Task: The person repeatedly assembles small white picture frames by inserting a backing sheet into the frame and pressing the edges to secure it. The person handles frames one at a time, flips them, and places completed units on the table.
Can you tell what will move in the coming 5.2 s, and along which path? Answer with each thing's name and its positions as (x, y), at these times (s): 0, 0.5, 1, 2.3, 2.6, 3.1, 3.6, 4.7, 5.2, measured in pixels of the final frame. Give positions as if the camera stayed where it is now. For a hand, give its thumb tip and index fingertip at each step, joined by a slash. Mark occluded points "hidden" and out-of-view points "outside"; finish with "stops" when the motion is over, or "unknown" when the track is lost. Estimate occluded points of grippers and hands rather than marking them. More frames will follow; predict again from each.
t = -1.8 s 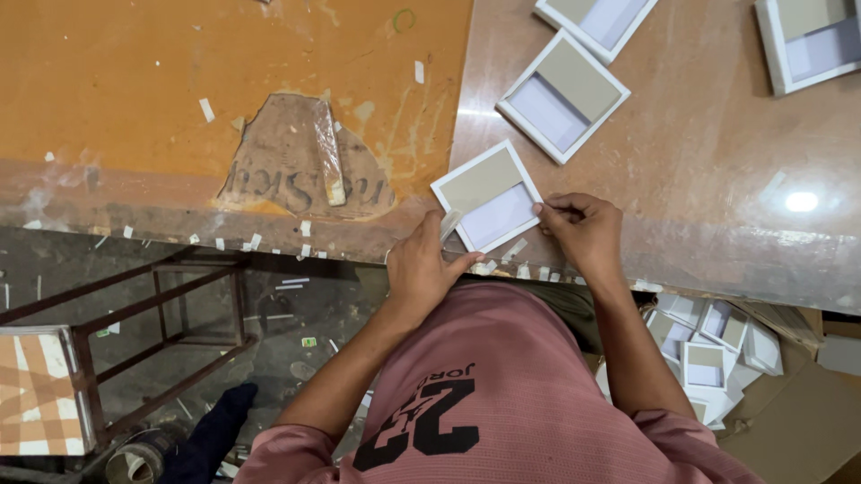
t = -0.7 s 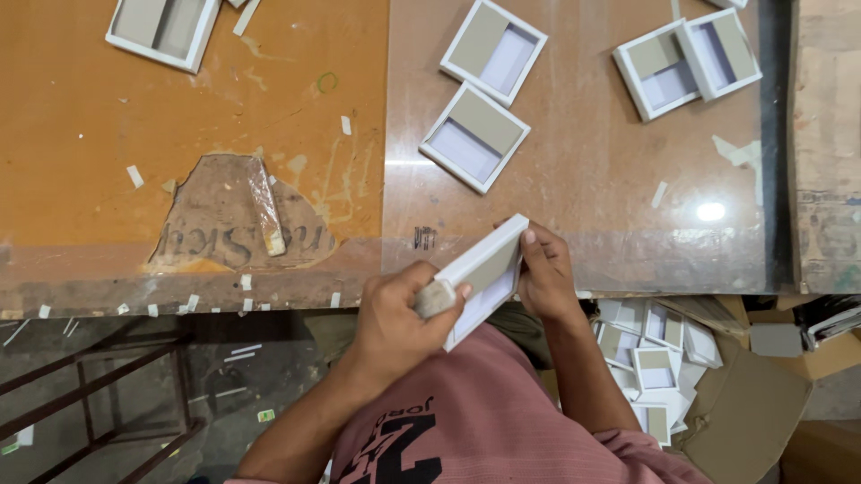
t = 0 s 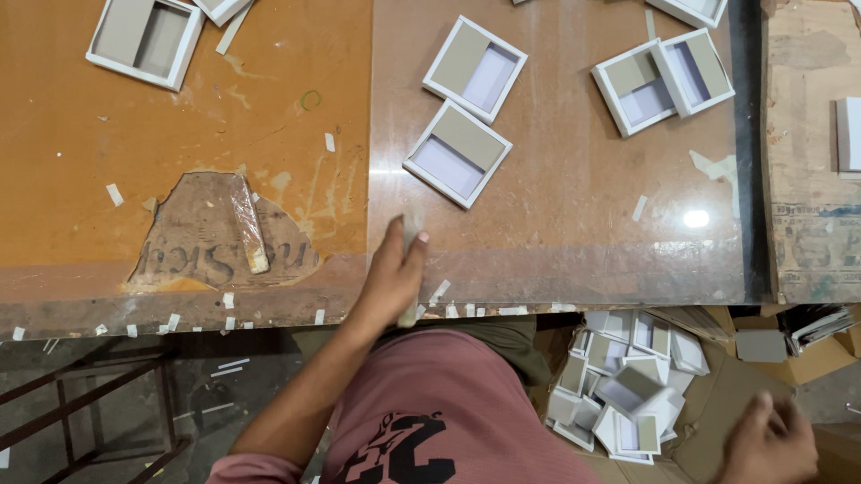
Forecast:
flat pale folding tool: (410, 269) (374, 202) (408, 213) (399, 239) (422, 205) (461, 211) (446, 179) (413, 235) (406, 277)
small white frame with grey insert: (457, 153) (473, 164) (496, 213) (506, 210) (510, 217) (515, 205) (534, 211) (517, 214) (504, 216)
left hand: (426, 241)/(415, 218) (373, 211)/(380, 185) (428, 214)/(444, 199) (404, 245)/(423, 226) (429, 216)/(436, 192) (479, 212)/(475, 192) (459, 192)/(466, 183) (425, 240)/(429, 214) (423, 282)/(432, 253)
right hand: (753, 388)/(772, 387) (440, 220)/(450, 197) (455, 265)/(474, 248) (464, 275)/(484, 257) (468, 284)/(489, 264) (461, 272)/(513, 197) (470, 277)/(506, 197) (466, 247)/(464, 221) (487, 242)/(472, 218)

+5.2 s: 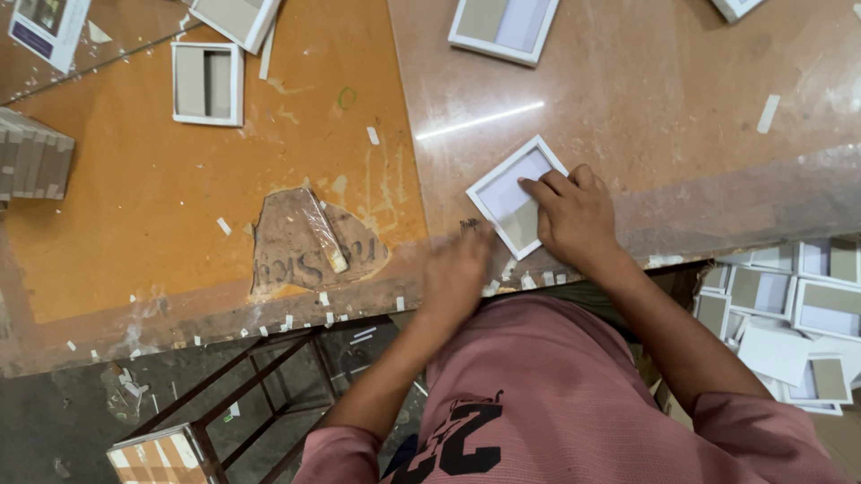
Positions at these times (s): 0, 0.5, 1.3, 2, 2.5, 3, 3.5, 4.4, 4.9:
flat pale folding tool: (460, 255) (483, 264) (481, 264) (452, 236) (528, 260) (480, 237) (470, 273) (428, 177) (513, 263)
small white frame with grey insert: (522, 196) (521, 193) (527, 192) (536, 199) (522, 203) (511, 219) (496, 218) (493, 215) (487, 209)
left hand: (480, 257)/(485, 226) (490, 265)/(496, 231) (494, 273)/(498, 245) (452, 235)/(448, 211) (503, 259)/(534, 223) (477, 251)/(484, 215) (478, 250)/(498, 202) (449, 185)/(455, 166) (499, 255)/(515, 231)
right hand: (545, 203)/(522, 180) (543, 201)/(524, 183) (543, 202)/(527, 184) (501, 259)/(501, 203) (540, 275)/(514, 196) (516, 271)/(508, 233) (518, 267)/(507, 247) (516, 268)/(502, 237) (510, 268)/(509, 226)

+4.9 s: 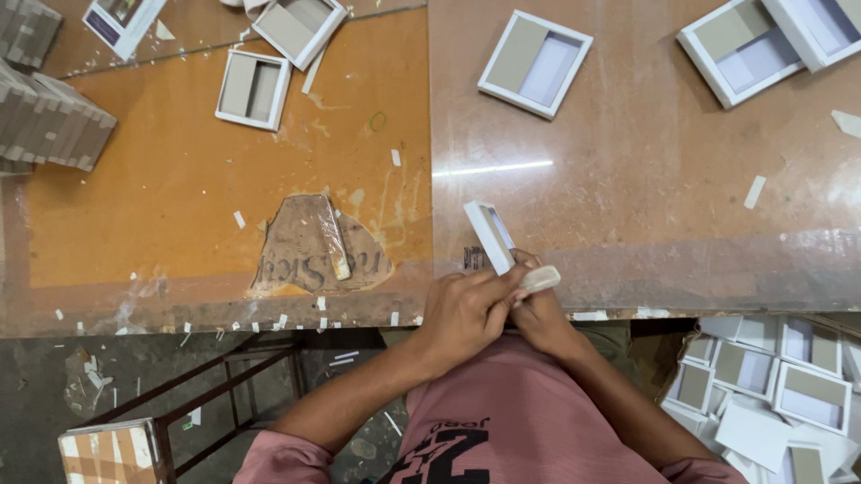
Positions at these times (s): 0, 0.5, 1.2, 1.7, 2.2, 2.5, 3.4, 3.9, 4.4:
flat pale folding tool: (514, 288) (476, 200) (481, 260) (449, 250) (451, 205) (474, 277) (427, 258) (450, 193) (492, 272)
small white frame with grey insert: (492, 239) (552, 194) (531, 209) (791, 392) stops
small white frame with grey insert: (535, 63) (535, 63) (535, 63) (535, 63) (533, 183) (527, 193) (523, 227) (518, 230) (492, 235)
left hand: (502, 278)/(519, 257) (480, 203)/(490, 183) (503, 265)/(517, 257) (470, 248)/(476, 234) (471, 199)/(472, 184) (488, 269)/(494, 258) (436, 266)/(451, 251) (455, 199)/(463, 177) (484, 286)/(500, 255)
right hand: (508, 297)/(511, 259) (539, 272)/(622, 206) (533, 263)/(613, 196) (597, 210)/(638, 163) (516, 250)/(513, 215) (510, 264)/(525, 214) (518, 282)/(522, 248) (532, 274)/(545, 251) (528, 285)/(515, 229)

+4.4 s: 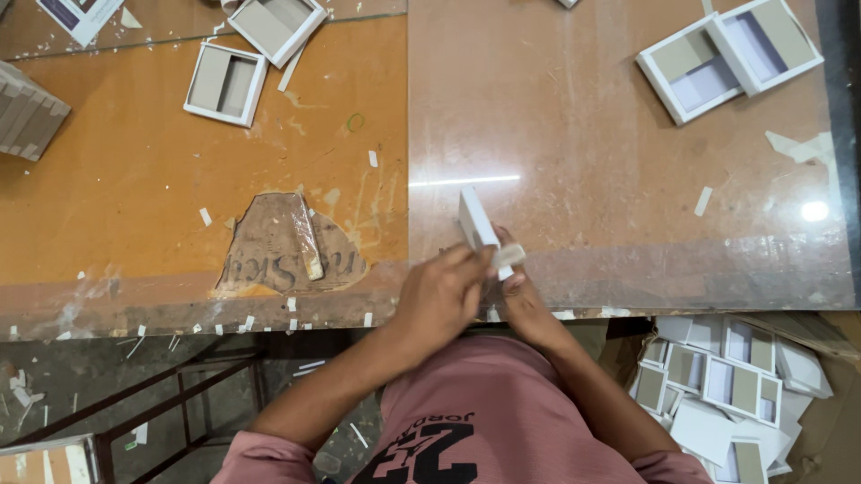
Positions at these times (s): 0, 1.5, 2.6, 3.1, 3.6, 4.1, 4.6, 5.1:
flat pale folding tool: (484, 265) (478, 245) (475, 285) (408, 192) (476, 188) (481, 242) (510, 212) (478, 246)
small white frame with grey insert: (482, 231) (483, 220) (466, 229) (470, 249) (530, 218) (536, 195) (567, 225) (554, 212)
left hand: (475, 278)/(492, 248) (468, 246)/(481, 219) (467, 287)/(482, 260) (422, 194)/(427, 181) (498, 187)/(509, 177) (498, 241)/(510, 223) (528, 204)/(535, 194) (501, 272)/(517, 258)
right hand: (517, 279)/(500, 228) (475, 288)/(476, 247) (495, 286)/(482, 245) (505, 270)/(490, 249) (506, 289)/(559, 205) (516, 262)/(576, 187) (521, 279)/(575, 191) (523, 279)/(547, 206)

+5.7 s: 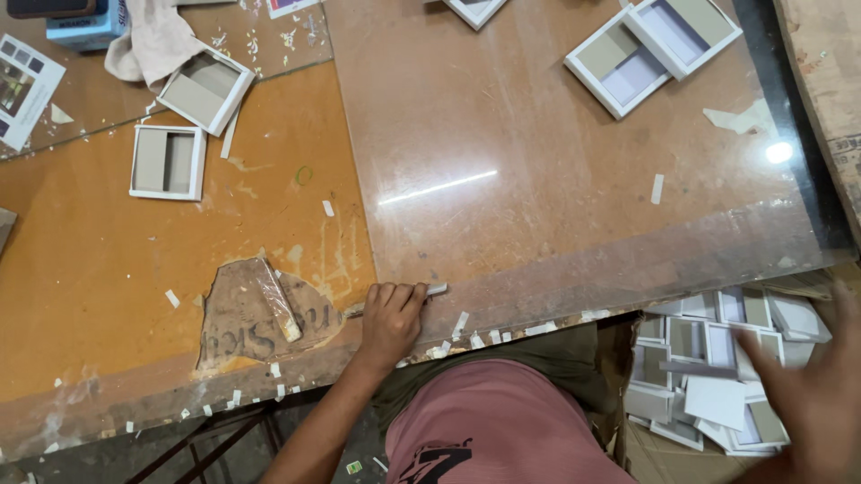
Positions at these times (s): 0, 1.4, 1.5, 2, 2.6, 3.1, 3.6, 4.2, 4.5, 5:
flat pale folding tool: (396, 300) (421, 219) (412, 221) (461, 300) (439, 260) (466, 322) (395, 229) (460, 305) (388, 215) (383, 247)
small white frame with grey insert: (618, 66) (462, 253) (459, 258) (466, 246) (477, 261) (468, 266) (459, 291) (459, 263) (451, 266) (461, 239)
left hand: (416, 301)/(423, 285) (429, 231)/(442, 201) (419, 224)/(431, 192) (454, 307)/(475, 280) (432, 260)/(451, 235) (461, 328)/(478, 302) (417, 226)/(416, 201) (458, 306)/(468, 282) (396, 212)/(398, 194) (384, 248)/(389, 220)
right hand: (724, 324)/(808, 288) (479, 300)/(468, 259) (477, 306)/(465, 262) (493, 299)/(473, 278) (477, 319)/(476, 261) (491, 329)/(470, 271) (482, 323)/(463, 272) (475, 302)/(473, 298) (464, 304)/(469, 294) (441, 280)/(439, 234)

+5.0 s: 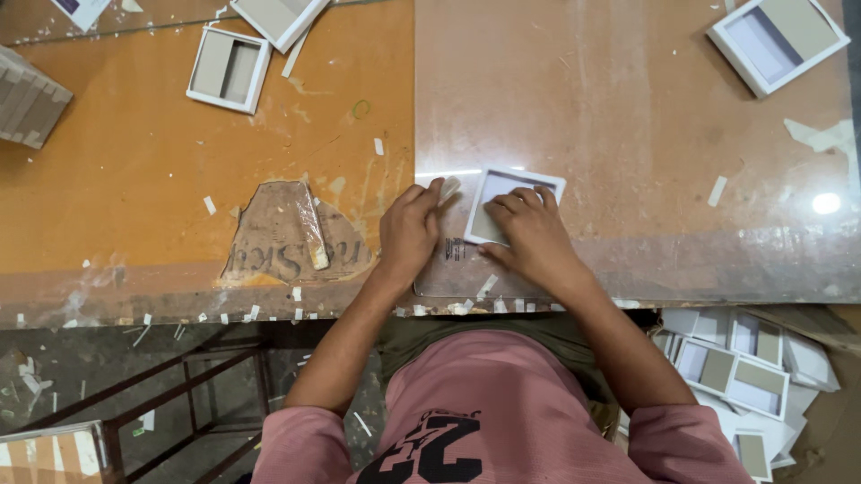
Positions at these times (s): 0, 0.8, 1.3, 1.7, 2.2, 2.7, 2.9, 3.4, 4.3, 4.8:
flat pale folding tool: (430, 204) (424, 248) (422, 256) (425, 221) (430, 245) (436, 230) (408, 208) (455, 302) (525, 231) (505, 166)
small white frame with grey insert: (514, 210) (505, 218) (509, 214) (509, 213) (524, 195) (514, 194) (503, 198) (507, 185) (509, 259) (510, 258)
left hand: (431, 206)/(442, 179) (443, 239)/(464, 225) (441, 246)/(456, 226) (438, 211)/(448, 186) (441, 242)/(449, 217) (451, 219)/(457, 192) (421, 191)/(424, 166) (485, 293)/(494, 262) (539, 199)/(530, 206) (521, 148)/(515, 151)
right hand: (481, 249)/(487, 204) (482, 261)/(491, 213) (478, 256)/(495, 211) (498, 272)/(494, 209) (496, 230)/(510, 211) (539, 190)/(511, 181) (544, 189)/(510, 182) (563, 173)/(524, 166) (472, 303)/(490, 262) (474, 302)/(495, 260)

